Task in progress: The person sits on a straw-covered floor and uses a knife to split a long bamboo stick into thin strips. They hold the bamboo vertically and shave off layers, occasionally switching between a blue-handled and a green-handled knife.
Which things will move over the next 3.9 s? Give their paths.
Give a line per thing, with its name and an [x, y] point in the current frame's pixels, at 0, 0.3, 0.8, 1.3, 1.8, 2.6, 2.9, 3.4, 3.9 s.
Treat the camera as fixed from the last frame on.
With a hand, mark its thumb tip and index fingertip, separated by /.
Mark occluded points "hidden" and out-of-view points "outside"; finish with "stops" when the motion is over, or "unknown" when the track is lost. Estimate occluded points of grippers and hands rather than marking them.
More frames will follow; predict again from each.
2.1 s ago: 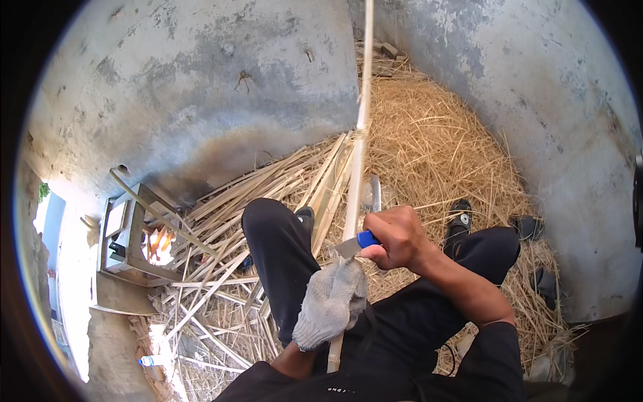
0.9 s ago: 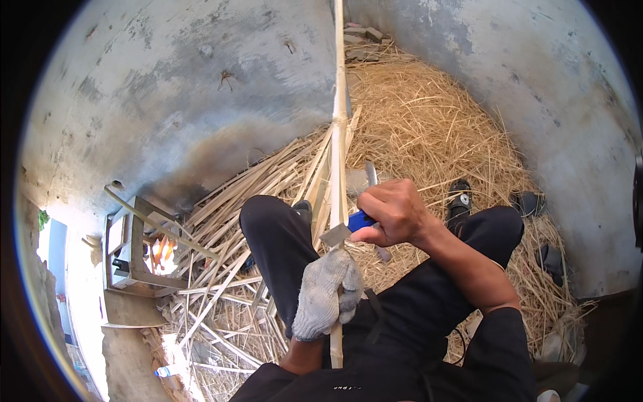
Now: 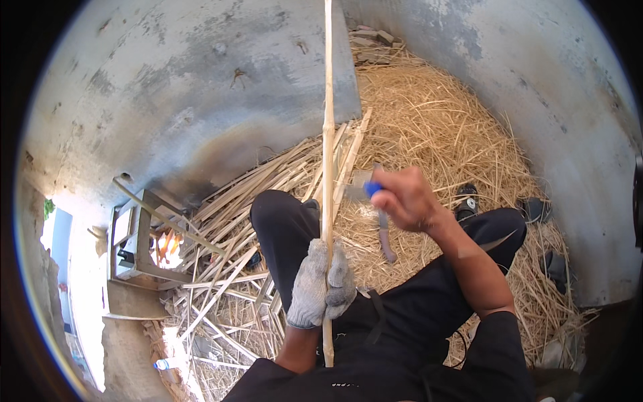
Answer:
long bamboo strip: [328, 161] [342, 158] [313, 152] [367, 180] [343, 156] [348, 156] [355, 156] [355, 157] [343, 155]
blue-handled knife: [369, 189] [348, 220] [379, 174] [365, 193] [353, 209] [358, 196] [365, 187] [352, 210] [357, 213]
left hand: [314, 243]/[335, 277] [315, 230]/[332, 274] [296, 212]/[308, 256] [336, 249]/[340, 289] [325, 231]/[337, 269] [340, 246]/[354, 270] [342, 231]/[361, 230] [343, 222]/[359, 222] [342, 226]/[356, 224]
right hand: [366, 200]/[381, 195] [342, 232]/[367, 213] [374, 185]/[389, 186] [410, 106]/[423, 129] [351, 226]/[372, 211] [357, 205]/[374, 199] [363, 200]/[379, 196] [351, 225]/[371, 212] [351, 230]/[372, 213]

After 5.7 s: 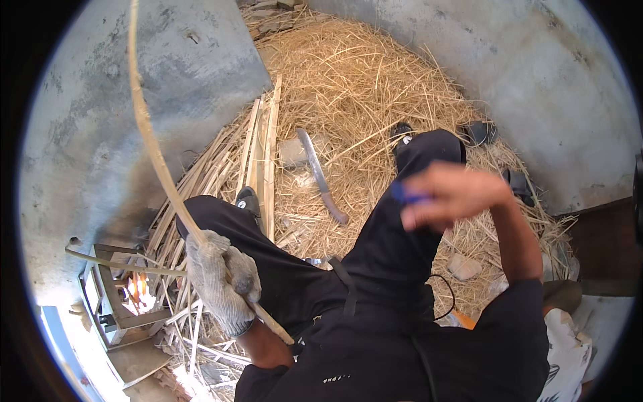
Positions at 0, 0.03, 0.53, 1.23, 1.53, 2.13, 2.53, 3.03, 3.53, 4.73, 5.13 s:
long bamboo strip: [159, 163] [165, 162] [241, 171] [246, 161] [219, 188] [229, 153] [266, 150] [246, 168] [235, 179] [227, 189] [251, 156]
blue-handled knife: [401, 193] [411, 220] [407, 202] [269, 185] [362, 30] [296, 147] [289, 213] [270, 181] [293, 178] [414, 20] [291, 204]
left hand: [203, 245]/[215, 243] [208, 245]/[221, 244] [263, 242]/[274, 242] [265, 240]/[277, 247] [243, 257]/[261, 266] [255, 226]/[269, 224] [269, 243]/[292, 266] [256, 238]/[279, 259] [259, 262]/[278, 274] [262, 264]/[275, 275] [278, 255]/[293, 267]
right hand: [438, 95]/[449, 122] [456, 107]/[463, 132] [418, 212]/[410, 199] [268, 191]/[295, 171] [330, 61]/[346, 77] [289, 162]/[310, 164] [288, 234]/[307, 202] [267, 200]/[300, 173] [289, 189]/[307, 177] [400, 39]/[395, 68] [287, 223]/[315, 193]

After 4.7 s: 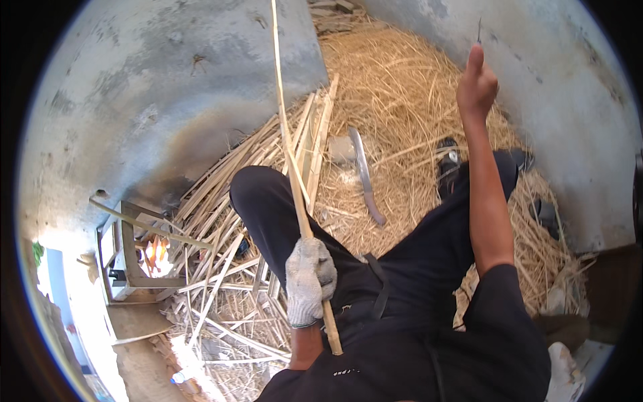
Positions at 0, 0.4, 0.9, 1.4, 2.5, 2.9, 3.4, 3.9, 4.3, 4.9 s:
long bamboo strip: [290, 161] [326, 133] [356, 147] [335, 138] [333, 159] [342, 165] [336, 161] [345, 168] [313, 170] [317, 154]
blue-handled knife: [478, 41] [353, 185] [361, 189] [369, 192] [369, 230] [361, 238] [442, 135] [362, 242] [338, 208] [476, 109]
left hand: [310, 239]/[320, 253] [334, 230]/[344, 244] [357, 251]/[360, 263] [346, 240]/[357, 233] [333, 246]/[351, 267] [332, 247]/[350, 282] [330, 237]/[341, 281] [326, 248]/[349, 283] [314, 240]/[336, 278] [327, 214]/[343, 236]
right hand: [466, 56]/[457, 81] [347, 201]/[376, 180] [449, 88]/[454, 107] [369, 205]/[385, 190] [368, 246]/[385, 226] [355, 257]/[377, 227] [426, 164]/[425, 155] [362, 259]/[385, 235] [336, 220]/[370, 199] [481, 111]/[467, 133]

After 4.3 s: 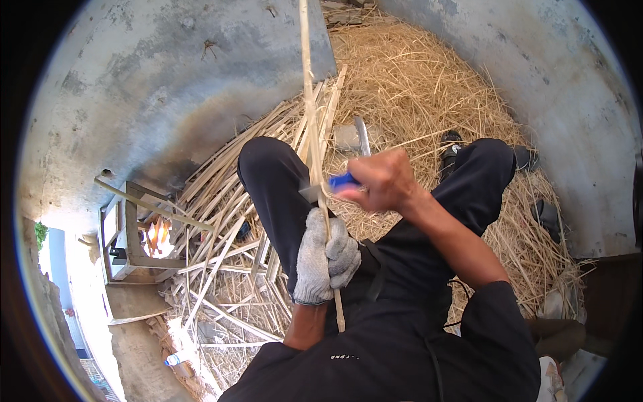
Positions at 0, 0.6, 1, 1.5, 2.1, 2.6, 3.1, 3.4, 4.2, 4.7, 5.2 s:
long bamboo strip: [314, 146] [319, 130] [342, 129] [356, 141] [321, 137] [285, 131] [333, 115] [354, 126] [306, 89] [338, 116] [319, 134]
blue-handled knife: [337, 184] [474, 94] [363, 190] [386, 105] [341, 186] [456, 57] [350, 160] [367, 145] [406, 111] [366, 173] [343, 166]
left hand: [312, 214]/[331, 252] [326, 188]/[341, 210] [334, 201]/[348, 232] [345, 212]/[351, 248] [320, 204]/[333, 235] [296, 193]/[309, 225] [325, 194]/[336, 231] [332, 209]/[340, 241] [311, 162]/[333, 169] [339, 192]/[349, 230] [335, 208]/[344, 236]
right hand: [334, 195]/[369, 177] [478, 96]/[466, 118] [359, 208]/[381, 188] [367, 125]/[393, 132] [336, 202]/[370, 180] [466, 68]/[448, 89] [343, 162]/[377, 152] [457, 44]/[450, 76] [405, 118]/[410, 132] [362, 188]/[388, 171] [342, 173]/[376, 162]

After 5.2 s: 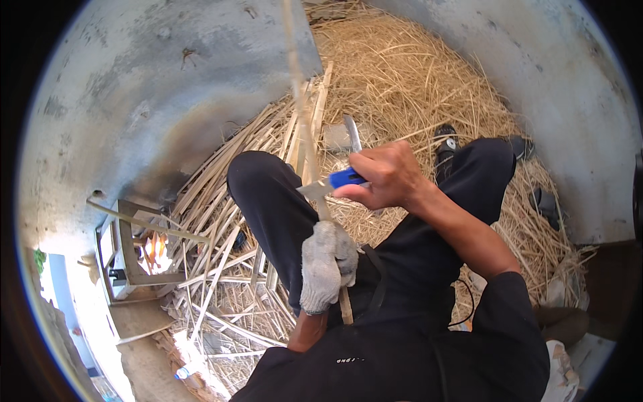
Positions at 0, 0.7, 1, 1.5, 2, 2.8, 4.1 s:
long bamboo strip: [308, 146] [329, 151] [313, 162] [348, 146] [317, 163] [335, 163] [335, 149]
blue-handled knife: [337, 180] [356, 216] [334, 140] [431, 92] [350, 219] [357, 225] [351, 157]
left hand: [331, 225]/[342, 252] [329, 236]/[343, 268] [314, 238]/[335, 269] [339, 233]/[352, 268] [312, 244]/[331, 284] [323, 247]/[339, 283] [328, 234]/[340, 269]
right hand: [336, 188]/[372, 173] [351, 232]/[379, 209] [325, 172]/[367, 155] [430, 100]/[433, 129] [344, 234]/[376, 207] [354, 243]/[382, 216] [341, 170]/[369, 162]

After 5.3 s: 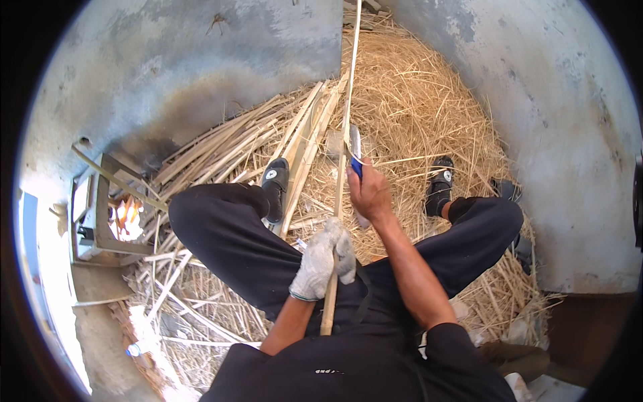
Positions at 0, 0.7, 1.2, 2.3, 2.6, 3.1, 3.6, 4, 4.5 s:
long bamboo strip: [344, 156] [357, 121] [267, 158] [279, 138] [271, 119] [393, 125] [378, 135] [404, 147] [356, 136]
blue-handled knife: [356, 164] [366, 137] hidden hidden [448, 138] [396, 144] [422, 165] [454, 130] [447, 127]
left hand: [331, 222]/[340, 246] [331, 219]/[339, 257] [268, 215]/[282, 247] [260, 262]/[260, 280] [250, 235]/[261, 274] [342, 242]/[333, 281] [344, 244]/[335, 279] [367, 261]/[347, 294] [335, 233]/[332, 267]
right hand: [346, 171]/[356, 173] [367, 143]/[386, 141] [519, 84]/[510, 92] [494, 120]/[502, 120] [447, 143]/[454, 139] [395, 151]/[418, 151] [405, 182]/[418, 138] [428, 132]/[432, 147] [427, 126]/[432, 127]

